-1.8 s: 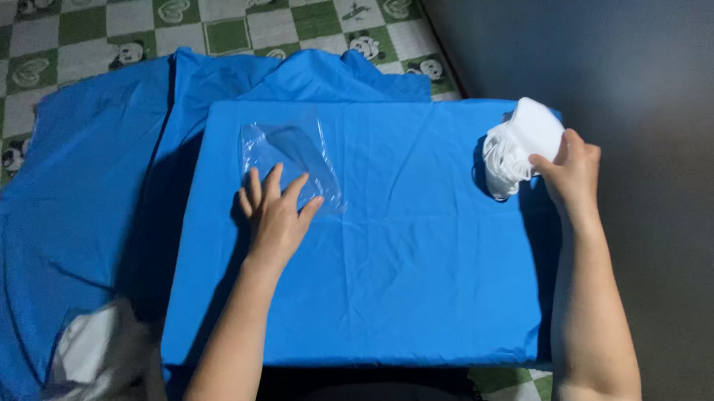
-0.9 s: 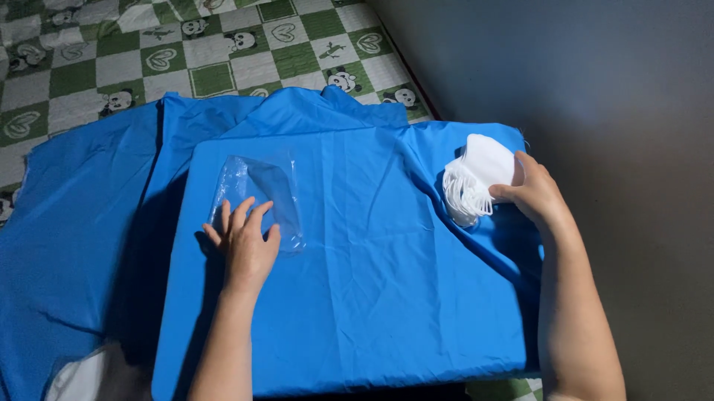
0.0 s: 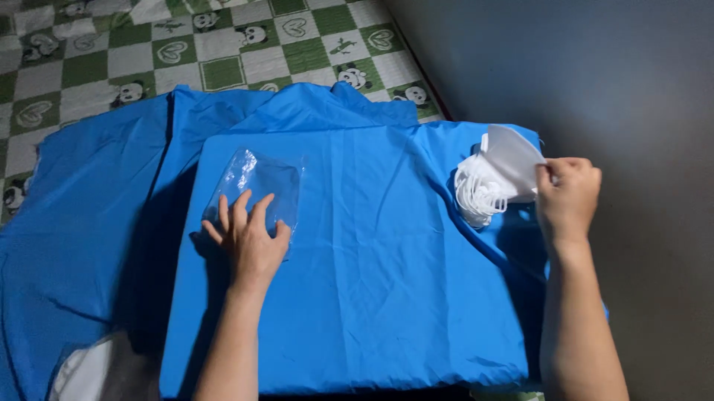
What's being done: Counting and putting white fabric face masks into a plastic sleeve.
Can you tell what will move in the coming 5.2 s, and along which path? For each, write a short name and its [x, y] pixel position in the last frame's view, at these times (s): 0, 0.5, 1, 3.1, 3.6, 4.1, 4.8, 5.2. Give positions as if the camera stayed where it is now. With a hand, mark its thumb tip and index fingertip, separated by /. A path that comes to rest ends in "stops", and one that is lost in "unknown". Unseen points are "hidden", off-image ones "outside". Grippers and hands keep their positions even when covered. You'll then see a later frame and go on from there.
white fabric face mask: [513, 163] [378, 214] [378, 196] [372, 203] stops
left hand: [280, 226]/[272, 200] [314, 219]/[308, 177] [328, 211]/[325, 187] [339, 218]/[340, 197] [340, 223]/[336, 198] [321, 218]/[334, 198] [327, 217]/[333, 198] [329, 217]/[333, 199]
right hand: [539, 169]/[543, 166] [417, 212]/[414, 198] [406, 211]/[405, 177] unknown

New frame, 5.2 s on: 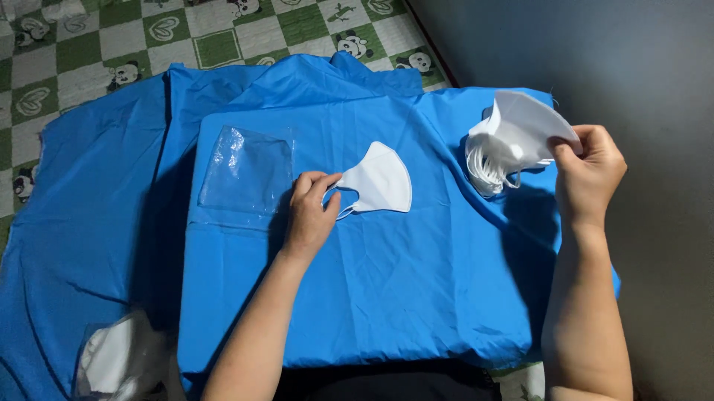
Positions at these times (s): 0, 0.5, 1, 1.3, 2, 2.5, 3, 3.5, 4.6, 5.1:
stack of white face masks: [504, 154] [504, 154] [504, 154] [504, 154] [504, 154] [504, 154] [501, 135] [502, 130] [475, 169] [480, 169]
white fabric face mask: [529, 130] [391, 170] [388, 175] [380, 179] [373, 180] stops
left hand: [336, 196]/[339, 177] [374, 209]/[364, 176] [339, 189]/[338, 170] [333, 188]/[336, 173] [332, 194]/[333, 179] [338, 195]/[330, 178] stops
right hand: [557, 141]/[561, 136] [426, 188]/[426, 155] [422, 179]/[421, 179] [415, 188]/[415, 163] [406, 185]/[401, 174] [544, 127]/[551, 106] [524, 115]/[552, 108] [512, 130]/[545, 121] [493, 172]/[520, 123] [513, 156]/[527, 132]

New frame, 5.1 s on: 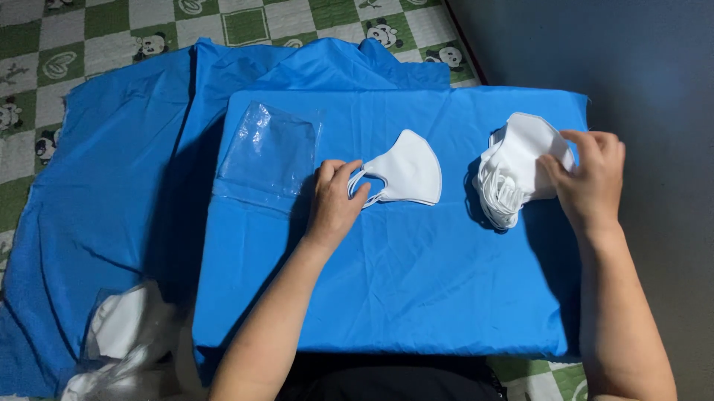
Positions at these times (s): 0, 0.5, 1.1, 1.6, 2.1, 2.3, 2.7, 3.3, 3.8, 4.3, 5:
white fabric face mask: [531, 153] [448, 167] [413, 170] [408, 170] [408, 168] [415, 166] [415, 166] [415, 166] [415, 166] [415, 166] hidden
white fabric face mask: hidden hidden [535, 155] [535, 155] [535, 155] [535, 155] [535, 155] [536, 154] [546, 146] [453, 167] [413, 167]
left hand: [365, 186]/[360, 163] [367, 196]/[372, 141] [363, 190]/[364, 167] [354, 187]/[361, 169] [360, 187]/[362, 172] [367, 187]/[362, 172] [367, 186]/[358, 167] [366, 185]/[359, 166] [366, 185]/[358, 167] [387, 197]/[377, 146] [364, 183]/[369, 161]
right hand: [546, 159]/[565, 135] [498, 180]/[492, 150] [438, 174]/[432, 155] [436, 174]/[429, 164] [432, 178]/[427, 166] [467, 164]/[462, 144] [530, 171]/[554, 151] [552, 160]/[566, 147] [571, 147]/[580, 139] [493, 167]/[491, 152] [444, 171]/[435, 160]

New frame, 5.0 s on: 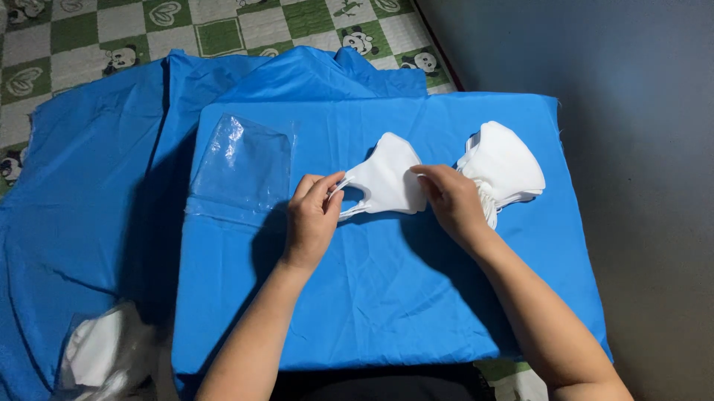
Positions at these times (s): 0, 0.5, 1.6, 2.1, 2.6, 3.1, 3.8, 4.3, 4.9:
white fabric face mask: [505, 160] [505, 160] [506, 153] [505, 153] [505, 155] [513, 171] [397, 174] [384, 178] [387, 179]
right hand: [420, 178]/[411, 167] [414, 183]/[406, 176] [493, 175]/[534, 143] [495, 174]/[532, 134] [500, 174]/[532, 138] [543, 162]/[547, 147] [433, 181]/[439, 129] [416, 179]/[408, 168] [469, 162]/[471, 141]

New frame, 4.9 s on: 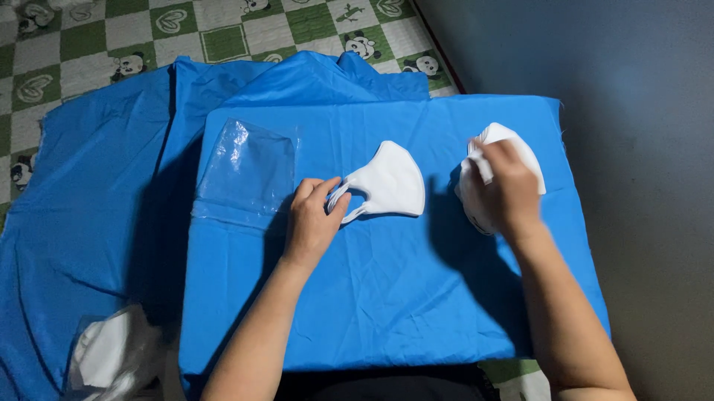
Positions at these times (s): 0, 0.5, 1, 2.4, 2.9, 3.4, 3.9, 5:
white fabric face mask: [512, 150] [503, 158] [504, 160] [390, 179] stops
right hand: [470, 164]/[472, 143] [508, 177]/[528, 164] [527, 166]/[535, 152] [422, 187]/[416, 157] [417, 186]/[411, 173] [418, 189]/[411, 174] [517, 169]/[535, 138] [513, 177]/[533, 139]

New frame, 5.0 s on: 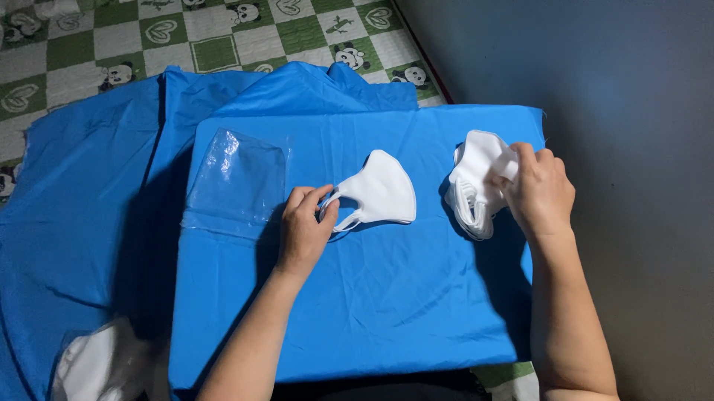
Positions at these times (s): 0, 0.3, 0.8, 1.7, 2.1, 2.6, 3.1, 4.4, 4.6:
white fabric face mask: [491, 165] [491, 164] [489, 165] [376, 186] [376, 189] [377, 188] [379, 186] [379, 186] hidden
white fabric face mask: hidden hidden hidden [491, 168] [491, 168] [491, 168] [491, 168] [438, 174] [392, 187]
left hand: [336, 202]/[332, 187] [335, 202]/[331, 187] [339, 204]/[331, 187] [335, 202]/[335, 179] [347, 207]/[337, 184] [340, 207]/[336, 187] [340, 203]/[329, 185] [361, 215]/[340, 167] [357, 219]/[348, 174]
right hand: [500, 183]/[518, 147] [498, 182]/[515, 147] [523, 169]/[524, 155] [409, 198]/[404, 167] [410, 200]/[399, 186] [409, 200]/[398, 185] [497, 175]/[522, 138] [472, 180]/[474, 165] [428, 192]/[426, 172]

